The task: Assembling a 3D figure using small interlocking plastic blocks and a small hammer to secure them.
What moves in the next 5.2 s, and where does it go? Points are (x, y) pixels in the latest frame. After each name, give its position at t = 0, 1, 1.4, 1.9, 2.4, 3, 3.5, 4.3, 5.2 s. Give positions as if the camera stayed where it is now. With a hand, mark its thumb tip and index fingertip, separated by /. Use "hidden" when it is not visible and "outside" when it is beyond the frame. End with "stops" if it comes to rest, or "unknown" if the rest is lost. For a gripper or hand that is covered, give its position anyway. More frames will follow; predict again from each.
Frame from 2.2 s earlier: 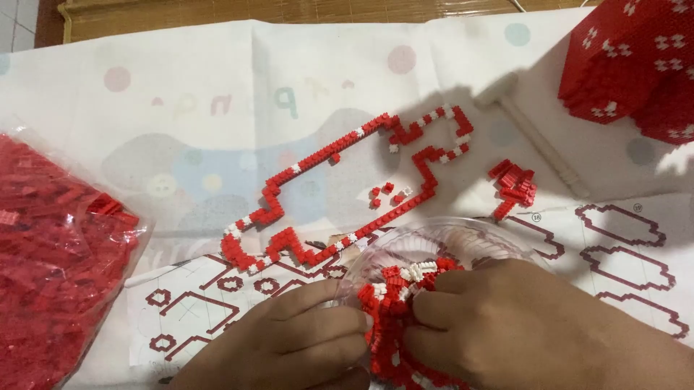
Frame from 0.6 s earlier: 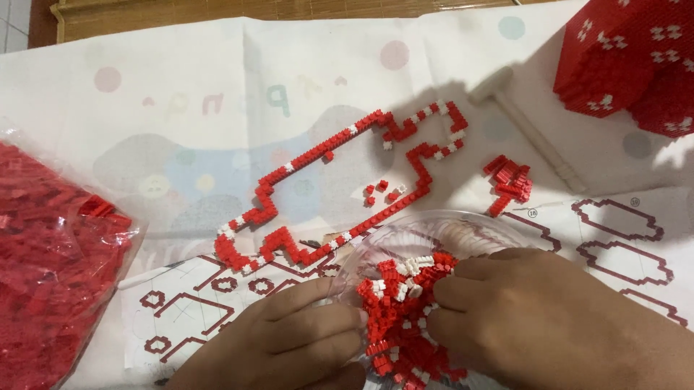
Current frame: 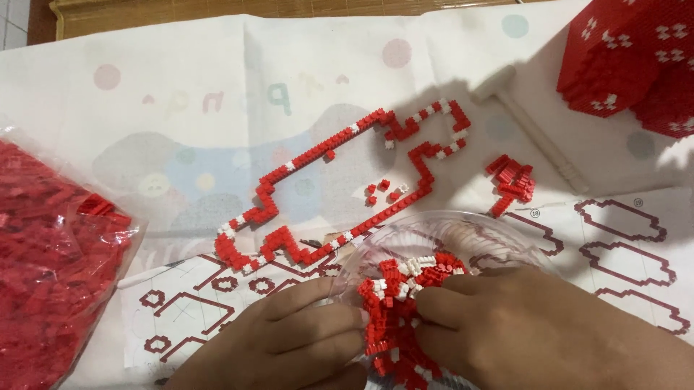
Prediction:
clear plastic bowl of red and white blocks: (442, 312) (449, 313) (454, 317) (455, 315) (447, 310) (446, 311) (444, 308) (444, 336) (163, 126)
tiny white block: hidden (503, 342) (418, 164) (317, 223) stops
tiny white block: hidden hidden (420, 170) (393, 166) stops
left hand: (364, 357)/(363, 341) (362, 356)/(364, 344) (365, 367)/(366, 344) (361, 357)/(365, 345) (366, 355)/(362, 346) (357, 338)/(364, 341) (361, 346)/(361, 342) outside (206, 219)/(182, 210)
right hand: (441, 357)/(453, 350) (502, 356)/(497, 337) (411, 180)/(416, 160) (439, 177)/(441, 161) (439, 346)/(468, 354) (423, 364)/(434, 358) (420, 349)/(441, 342) (430, 168)/(418, 153) (374, 272)/(371, 265)

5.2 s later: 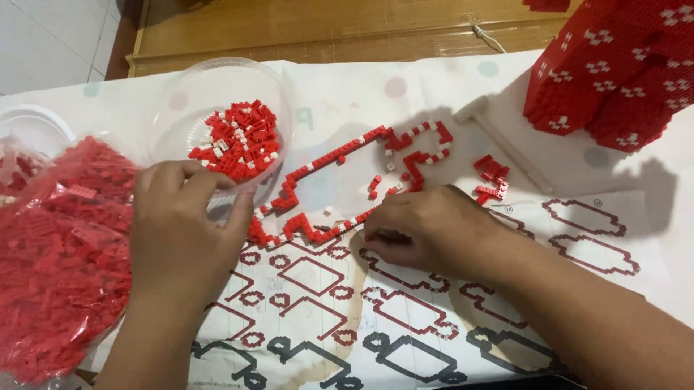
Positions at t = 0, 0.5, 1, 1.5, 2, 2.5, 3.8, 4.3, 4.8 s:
red and white block outline assembly: (351, 184) (355, 181) (355, 191) (357, 200) (357, 202) (355, 200) (363, 203) stops
tiny red block: hidden (413, 198) (410, 231) (412, 239) (410, 193) (412, 189) (373, 235) stops
left hand: (247, 192)/(231, 185) (357, 209)/(346, 212) (345, 242)/(319, 239) (345, 250)/(332, 248) (351, 250)/(333, 251) (350, 241)/(338, 242) (356, 252)/(338, 256) stops
right hand: (371, 245)/(369, 239) (412, 205)/(418, 202) (411, 237)/(410, 232) (418, 250)/(405, 240) (409, 198)/(407, 190) (411, 194)/(411, 186) (384, 240)/(373, 229) stops

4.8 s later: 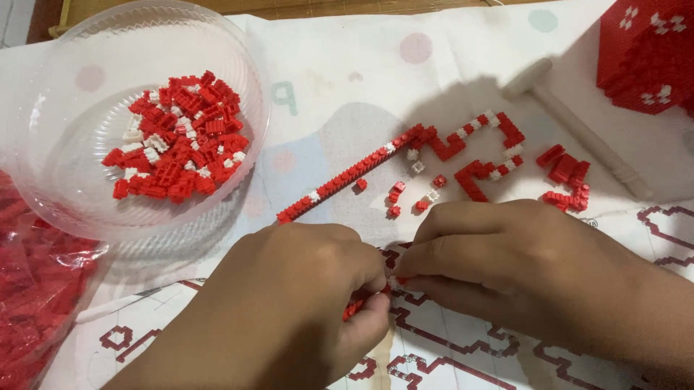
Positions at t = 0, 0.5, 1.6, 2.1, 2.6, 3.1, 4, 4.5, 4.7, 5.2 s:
tiny red block: (421, 206) (421, 206) (421, 206) (421, 206) (419, 204) (427, 243) (441, 309) (406, 273) stops
left hand: (376, 299)/(347, 313) (377, 302)/(357, 308) (370, 306)/(352, 315) (378, 301)/(350, 318) (373, 242)/(368, 252) (386, 298)/(352, 305) (385, 300)/(354, 308) (381, 301)/(343, 317) stops
right hand: (418, 288)/(399, 268) (417, 285)/(399, 268) (410, 283)/(409, 286) (465, 197)/(451, 184) (426, 215)/(419, 202) (457, 322)/(456, 326) (448, 307)/(445, 311) (417, 269)/(415, 266) (412, 276)/(413, 266) (410, 271)/(408, 268)

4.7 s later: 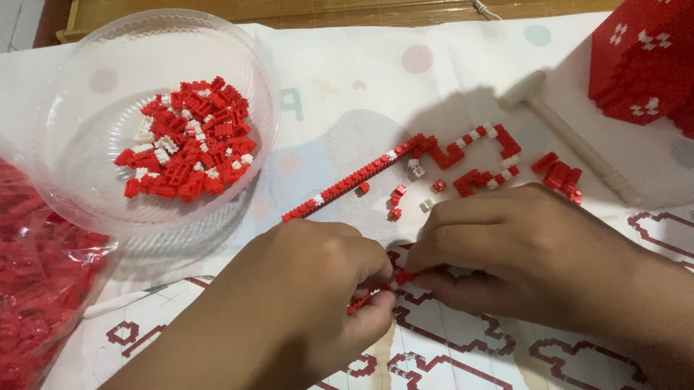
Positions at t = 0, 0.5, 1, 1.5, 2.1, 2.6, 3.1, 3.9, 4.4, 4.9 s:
left hand: (382, 301)/(346, 316) (383, 300)/(344, 314) (379, 300)/(345, 314) (380, 299)/(350, 309) (378, 298)/(356, 307) (374, 299)/(348, 310) (375, 301)/(348, 311) (377, 299)/(348, 309) (379, 298)/(350, 305) (377, 299)/(355, 303)

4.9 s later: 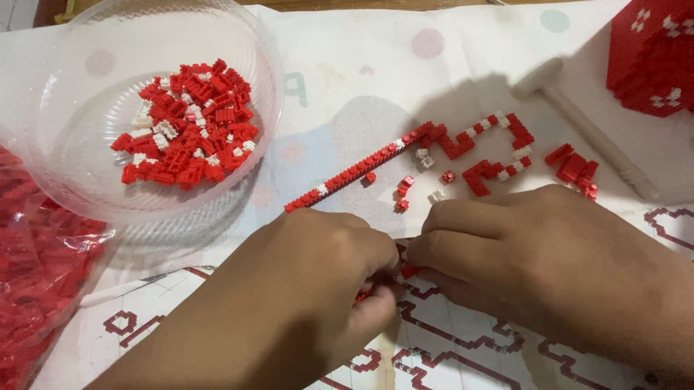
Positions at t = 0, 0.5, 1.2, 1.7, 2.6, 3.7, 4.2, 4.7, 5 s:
left hand: (382, 294)/(359, 297) (374, 296)/(358, 299) (380, 289)/(355, 300) (378, 290)/(353, 303) (377, 291)/(362, 299) (391, 291)/(384, 299) (391, 294)/(384, 310) (392, 294)/(385, 309) (393, 289)/(387, 304)
right hand: (433, 273)/(410, 255) (442, 269)/(440, 275) (432, 276)/(416, 260) (431, 274)/(416, 259) (425, 283)/(423, 280) (465, 199)/(441, 189) (468, 228)/(442, 221) (454, 220)/(442, 229) (456, 215)/(435, 225)

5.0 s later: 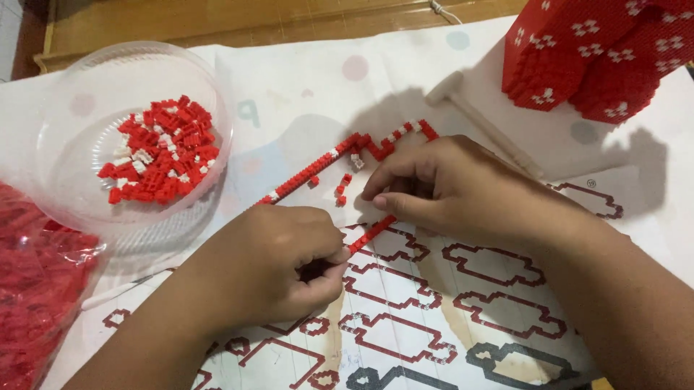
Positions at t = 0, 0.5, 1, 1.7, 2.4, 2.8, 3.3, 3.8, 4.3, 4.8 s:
short red brick: hidden hidden hidden hidden (414, 220) (382, 261) (352, 231) (348, 234) stops
left hand: (332, 263)/(325, 273) (327, 259)/(315, 267) (330, 213)/(315, 223) (271, 183)/(291, 189) (344, 253)/(313, 262) (346, 256)/(307, 267) (341, 254)/(309, 265) (341, 257)/(312, 270) stops
right hand: (377, 202)/(366, 211) (381, 203)/(366, 204) (419, 142)/(399, 141) (470, 162)/(460, 166) (422, 230)/(425, 219) (400, 279)/(380, 253) (362, 241)/(363, 230) (357, 242)/(350, 231) stops

